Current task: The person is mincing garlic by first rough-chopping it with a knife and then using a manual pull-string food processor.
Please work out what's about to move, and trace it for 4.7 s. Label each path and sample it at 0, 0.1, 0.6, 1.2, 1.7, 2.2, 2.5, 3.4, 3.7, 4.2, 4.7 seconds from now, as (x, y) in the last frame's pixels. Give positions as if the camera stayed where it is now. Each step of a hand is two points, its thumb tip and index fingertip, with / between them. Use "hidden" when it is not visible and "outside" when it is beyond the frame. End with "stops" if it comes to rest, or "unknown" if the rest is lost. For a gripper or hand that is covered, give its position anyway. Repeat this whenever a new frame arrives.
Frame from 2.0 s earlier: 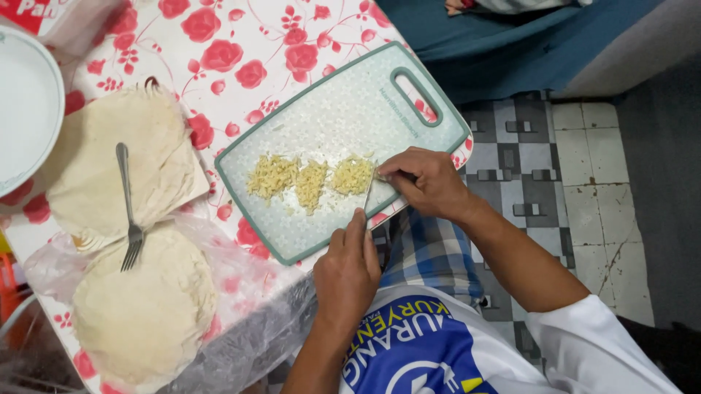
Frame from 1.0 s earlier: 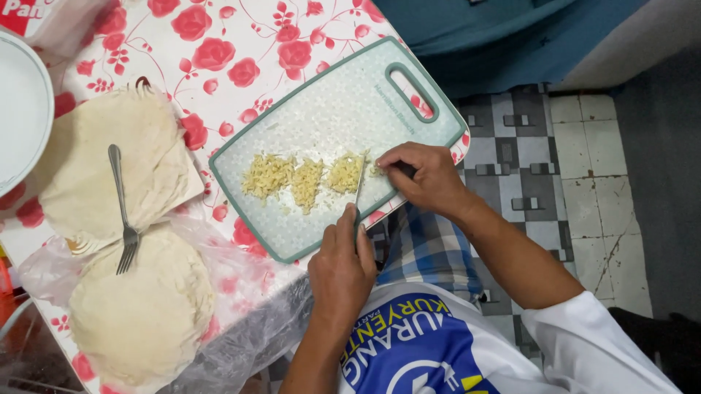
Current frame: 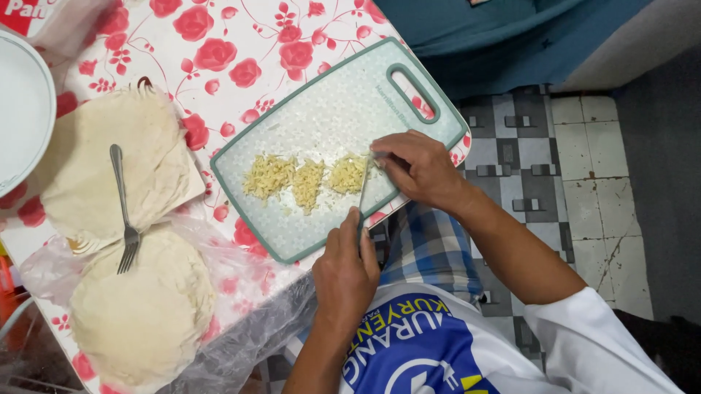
teal-handled knife: (360, 206) (352, 206) (350, 200) (357, 201) (348, 204) (354, 209) (339, 206) (310, 208) (326, 214) (315, 217) (359, 218)
left hand: (365, 231)/(357, 208) (357, 229)/(348, 209) (355, 222)/(348, 202) (360, 223)/(353, 202) (352, 228)/(345, 207) (358, 233)/(349, 213) (344, 229)/(335, 209) (314, 231)/(302, 211) (332, 239)/(317, 218) (321, 242)/(308, 220) (361, 244)/(353, 219)
right hand: (381, 157)/(371, 151) (377, 154)/(367, 148) (369, 158)/(367, 157) (371, 160)/(369, 160) (372, 152)/(364, 153) (376, 165)/(369, 160) (374, 187)/(369, 169) (342, 172)/(339, 158) (372, 159)/(368, 147) (362, 165)/(346, 159) (391, 156)/(377, 147)

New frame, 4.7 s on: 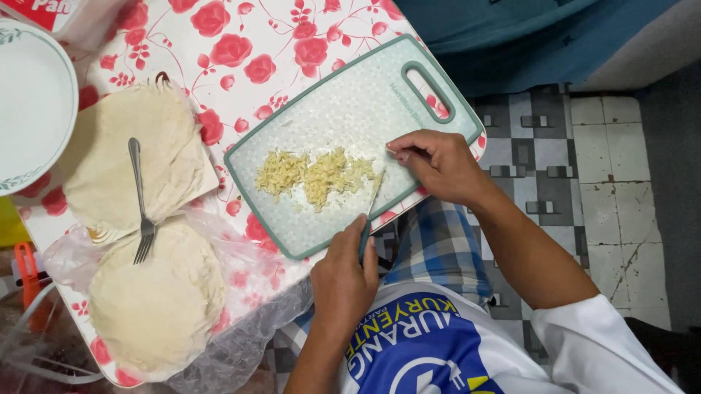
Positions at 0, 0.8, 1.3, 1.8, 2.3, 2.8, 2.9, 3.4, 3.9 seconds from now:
teal-handled knife: (369, 216) (312, 211) (296, 226) (254, 226) (288, 227) (283, 242) (276, 242) (229, 228) (275, 218)
chopped garlic: (317, 175) (301, 175) (291, 175) (296, 177) (286, 174) (289, 174) (291, 176) (305, 176) (302, 176)
left hand: (371, 242)/(363, 216) (309, 244)/(311, 221) (293, 260)/(297, 236) (257, 251)/(246, 229) (281, 249)/(279, 227) (280, 262)/(278, 238) (271, 265)/(268, 243) (233, 252)/(219, 232) (279, 238)/(267, 219)
right hand: (403, 154)/(389, 144) (342, 196)/(329, 187) (316, 199)/(299, 192) (329, 174)/(323, 178) (306, 192)/(295, 182) (308, 192)/(304, 196) (313, 181)/(302, 188) (347, 206)/(339, 149) (322, 186)/(314, 164)

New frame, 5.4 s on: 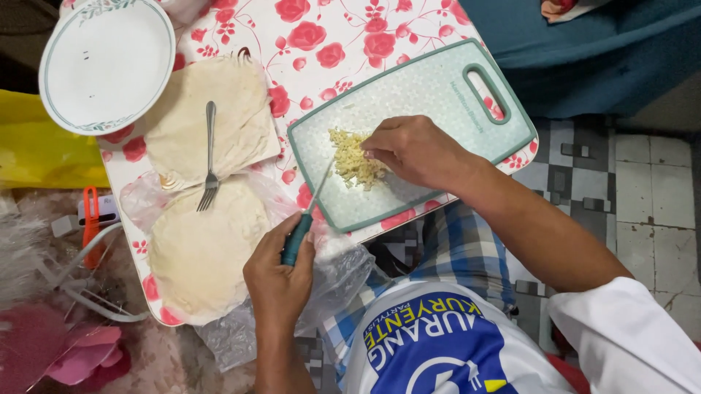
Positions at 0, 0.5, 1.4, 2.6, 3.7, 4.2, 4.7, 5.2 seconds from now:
teal-handled knife: (309, 210) (338, 206) (342, 213) (312, 217) (302, 222) (413, 223) (399, 194) (396, 184)
left hand: (307, 237)/(299, 214) (338, 230)/(328, 209) (337, 235)/(331, 214) (308, 243)/(301, 221) (301, 248)/(289, 229) (404, 246)/(402, 225) (397, 216)/(392, 194) (394, 205)/(387, 185)
right hand: (368, 153)/(364, 150) (391, 144)/(377, 145) (362, 175)/(359, 173) (401, 154)/(381, 157) (401, 157)/(390, 159) (457, 126)/(454, 117) (482, 129)/(474, 119) (473, 136)/(464, 125)

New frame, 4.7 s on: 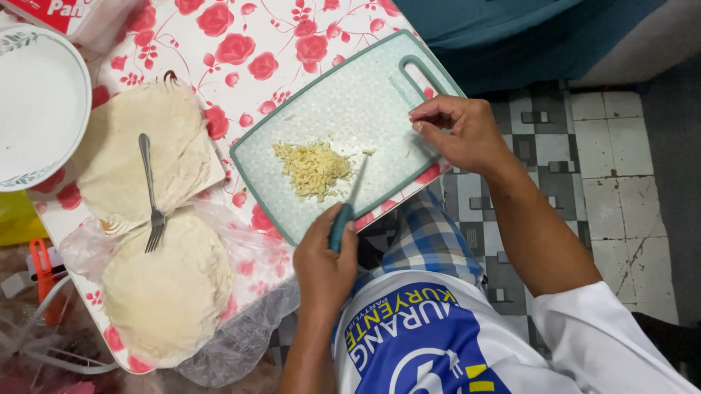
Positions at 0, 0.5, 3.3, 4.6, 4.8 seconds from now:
left hand: (349, 225)/(341, 204) (346, 215)/(336, 195) (521, 92)/(510, 74) outside (536, 14)/(521, 2)
right hand: (421, 125)/(410, 116) (413, 133)/(402, 123) (695, 161)/(699, 140) outside outside

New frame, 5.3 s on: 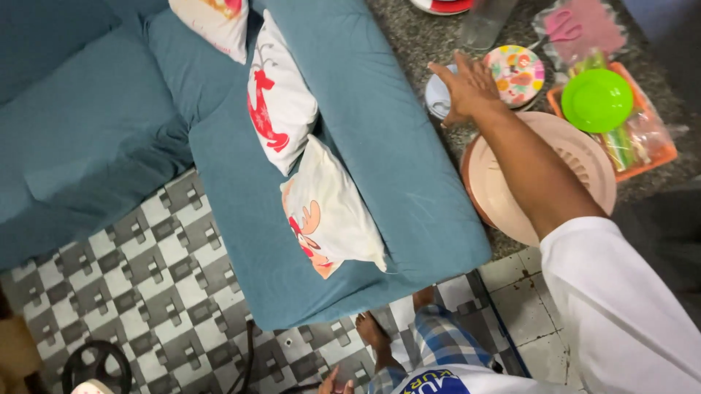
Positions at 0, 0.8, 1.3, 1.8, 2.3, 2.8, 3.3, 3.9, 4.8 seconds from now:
clear food processor bowl: (445, 112) (441, 112) (453, 84) (358, 204) outside outside outside outside outside
blue-gray food processor lid: (445, 93) (450, 97) (479, 64) (390, 176) outside outside outside outside outside
left hand: (349, 376)/(336, 366) (374, 327)/(367, 314) (383, 315)/(370, 296) (385, 311)/(314, 280) outside outside outside outside outside
right hand: (444, 127)/(433, 64) (445, 132)/(432, 73) (468, 103)/(472, 25) (396, 238)/(352, 157) outside outside outside outside outside

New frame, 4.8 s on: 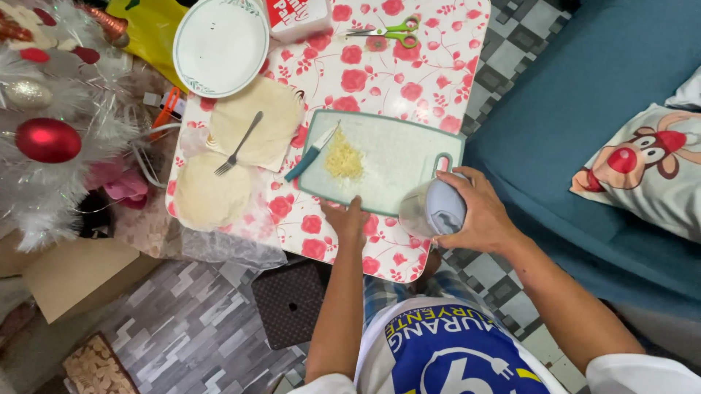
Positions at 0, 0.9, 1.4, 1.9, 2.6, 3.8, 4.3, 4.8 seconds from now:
green-rimmed cutting board: (379, 164) (391, 144) stops
clear food processor bowl: (419, 211) (356, 230) (342, 233) (309, 206) (312, 212) (318, 215) stops
blue-gray food processor lid: (446, 207) (371, 225) (380, 223) (366, 219) (375, 219) (369, 216) (370, 224) (364, 224)
left hand: (358, 196)/(319, 199) (379, 260)/(352, 201) (351, 265)/(315, 206) (320, 241)/(300, 189) (314, 253)/(275, 194) unknown
right hand: (436, 245)/(440, 174) (359, 262)/(367, 195) (369, 259)/(377, 188) (349, 249)/(368, 194) (352, 242)/(369, 205) (367, 237)/(390, 205) (376, 239)/(397, 210) (358, 217)/(367, 207)

